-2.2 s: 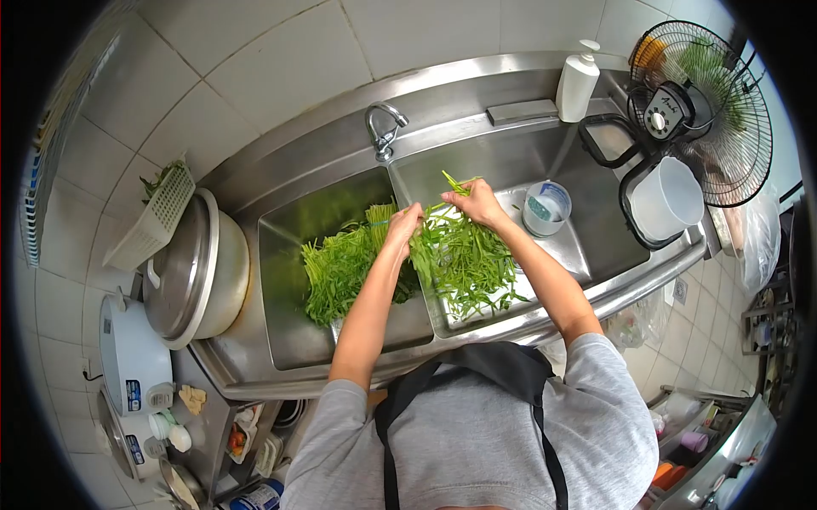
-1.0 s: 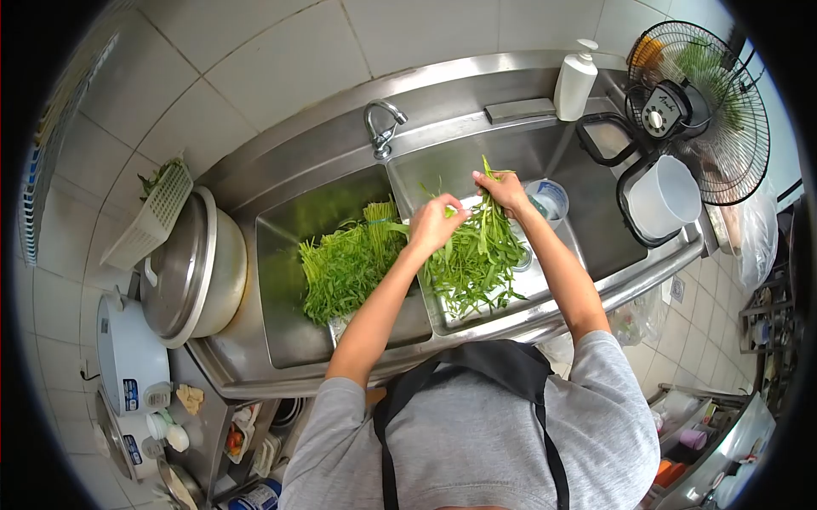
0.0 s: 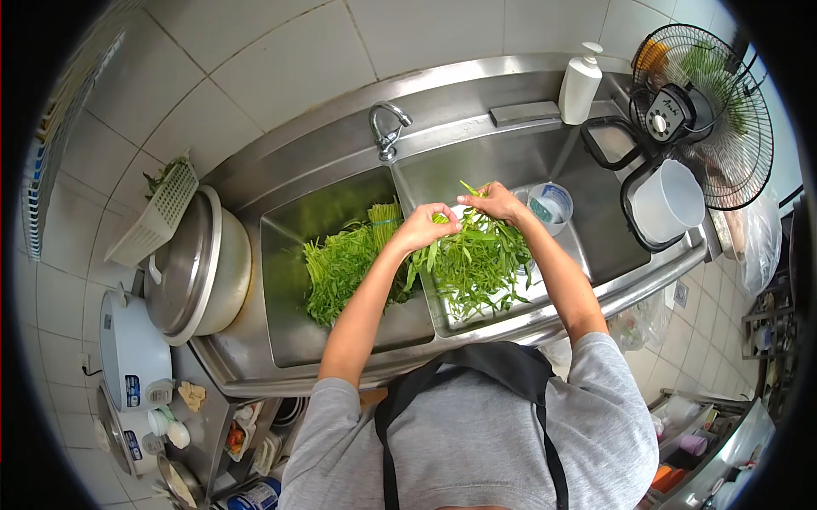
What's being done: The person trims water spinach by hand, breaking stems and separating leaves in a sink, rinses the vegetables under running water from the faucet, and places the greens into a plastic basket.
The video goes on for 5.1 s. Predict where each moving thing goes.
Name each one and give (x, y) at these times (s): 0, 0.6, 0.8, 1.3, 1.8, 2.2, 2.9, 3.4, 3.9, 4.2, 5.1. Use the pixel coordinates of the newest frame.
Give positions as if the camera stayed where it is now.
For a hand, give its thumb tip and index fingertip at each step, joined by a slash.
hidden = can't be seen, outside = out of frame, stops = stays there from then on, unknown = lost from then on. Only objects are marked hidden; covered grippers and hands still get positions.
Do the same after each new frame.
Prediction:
bunch of long water spinach stalks: (498, 224) (499, 223) (524, 217) (524, 219) (516, 219) (499, 228) (500, 227) (496, 225) (481, 216) (491, 209) (522, 227)
handful of leafy water spinach sprigs: (424, 250) (413, 258) (399, 244) (427, 256) (415, 253) (407, 248) (412, 263) (422, 256) (440, 247) (458, 234) (428, 240)
left hand: (460, 222)/(455, 226) (447, 222)/(449, 227) (426, 201)/(428, 212) (459, 243)/(450, 238) (416, 207)/(424, 216) (427, 208)/(426, 212) (448, 226)/(450, 234) (414, 209)/(426, 219) (468, 213)/(460, 213) (492, 204)/(478, 196) (470, 208)/(466, 214)
right hand: (460, 200)/(480, 211) (457, 200)/(475, 204) (461, 202)/(476, 196) (461, 208)/(477, 195) (456, 195)/(477, 197) (465, 185)/(468, 199) (461, 198)/(467, 202) (456, 190)/(466, 196) (466, 165)/(469, 183) (481, 157)/(482, 171) (486, 183)/(488, 192)

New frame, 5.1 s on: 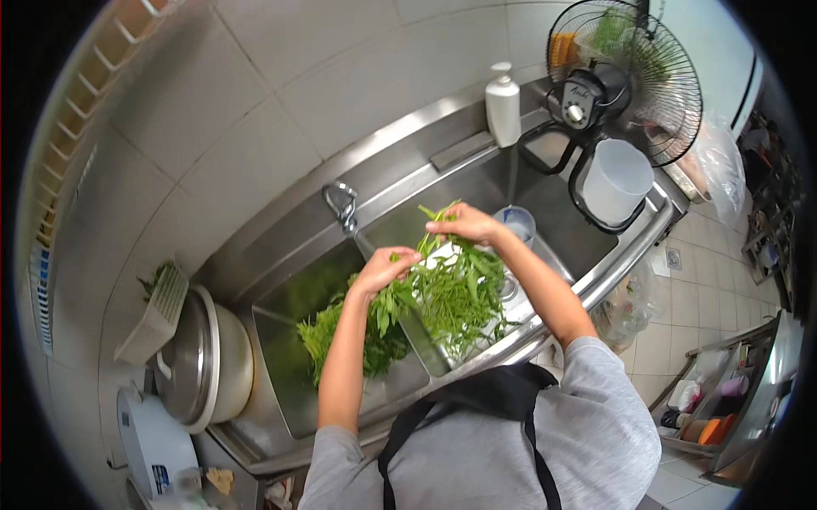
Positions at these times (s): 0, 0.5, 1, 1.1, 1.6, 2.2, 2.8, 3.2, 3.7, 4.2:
bunch of long water spinach stalks: (472, 258) (481, 247) (468, 257) (467, 257) (464, 256) (472, 256) (444, 265) (446, 259) (468, 265) (460, 270)
handful of leafy water spinach sprigs: (392, 293) (366, 309) (393, 294) (393, 293) (395, 295) (379, 298) (404, 304) (408, 305) (384, 320) (380, 315)
left hand: (420, 255)/(420, 262) (386, 267)/(388, 272) (418, 256)/(414, 258) (417, 258)/(415, 260) (412, 259)/(417, 263) (369, 254)/(377, 263) (417, 271)/(413, 273) (427, 272)/(417, 274) (410, 284)/(408, 288) (407, 278)/(407, 279)
right hand: (428, 229)/(434, 236) (442, 219)/(446, 226) (422, 242)/(430, 246) (420, 243)/(428, 245) (421, 242)/(426, 241) (438, 218)/(438, 227) (417, 238)/(420, 240) (420, 228)/(430, 236) (428, 257)/(439, 257) (430, 266)/(442, 265)

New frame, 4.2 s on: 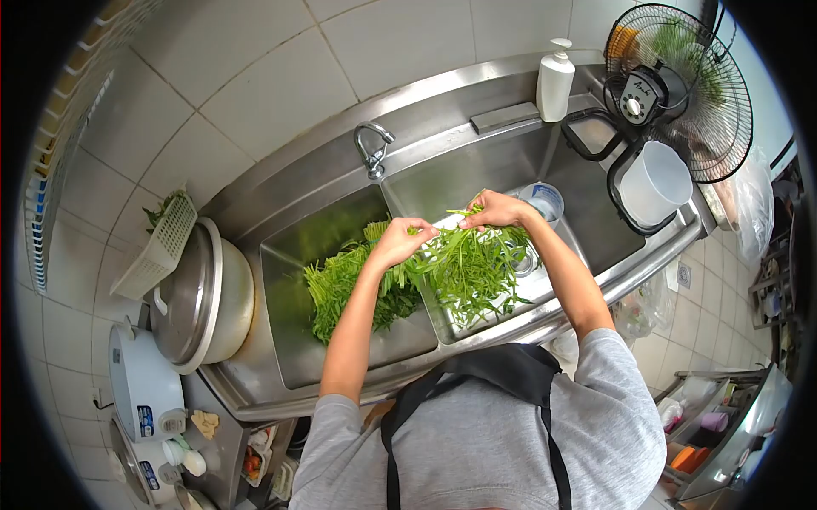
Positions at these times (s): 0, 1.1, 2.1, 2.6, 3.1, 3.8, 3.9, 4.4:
bunch of long water spinach stalks: (492, 237) (488, 229) (490, 232) (484, 232) (469, 230) (477, 220) (479, 221) (488, 226)
handful of leafy water spinach sprigs: (400, 270) (408, 268) (412, 277) (417, 271) (427, 263) (432, 281) (422, 282) (397, 273)
left hand: (435, 236)/(434, 237) (403, 222)/(414, 233) (435, 236)/(438, 239) (434, 224)/(442, 231) (419, 212)/(428, 223) (462, 259)/(457, 258) (457, 257)/(454, 257) (427, 238)/(425, 240)
right hand: (461, 227)/(473, 228) (454, 193)/(458, 205) (448, 208)/(451, 214) (444, 212)/(449, 216) (437, 208)/(443, 212) (463, 174)/(461, 191) (462, 176)/(462, 193) (458, 197)/(476, 205)

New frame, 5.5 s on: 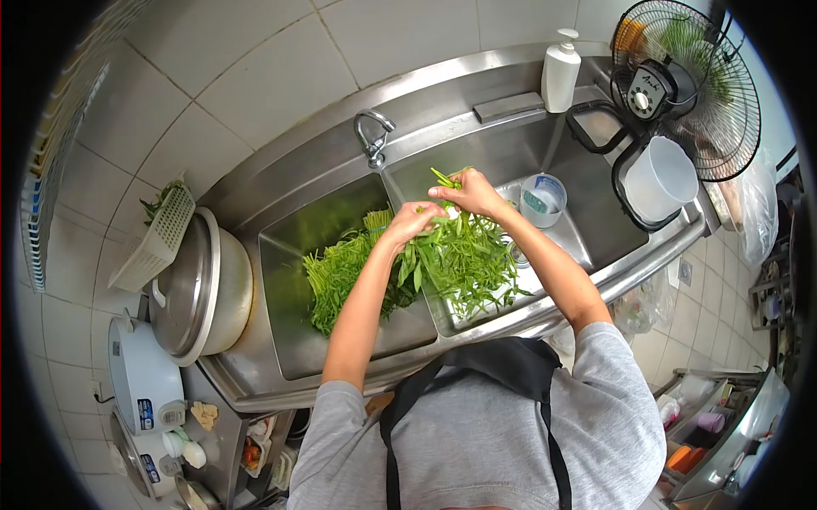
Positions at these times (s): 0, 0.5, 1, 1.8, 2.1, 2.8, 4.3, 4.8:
bunch of long water spinach stalks: (470, 219) (471, 219) (484, 211) (483, 211) (482, 212) (465, 212) stops
handful of leafy water spinach sprigs: (419, 252) (418, 245) (406, 268) (402, 269) (408, 261) (420, 254) (418, 265) (426, 259)
left hand: (441, 209)/(443, 215) (413, 197)/(421, 206) (448, 231)/(444, 235) (438, 239)/(439, 240) (435, 219)/(433, 219) (414, 203)/(422, 212) (441, 227)/(446, 231) (445, 219)/(448, 224)
right hand: (433, 194)/(449, 198) (436, 191)/(447, 195) (461, 170)/(464, 182) (450, 186)/(461, 194) (444, 188)/(455, 194) (432, 188)/(442, 189) (450, 179)/(460, 196) (441, 197)/(454, 205)

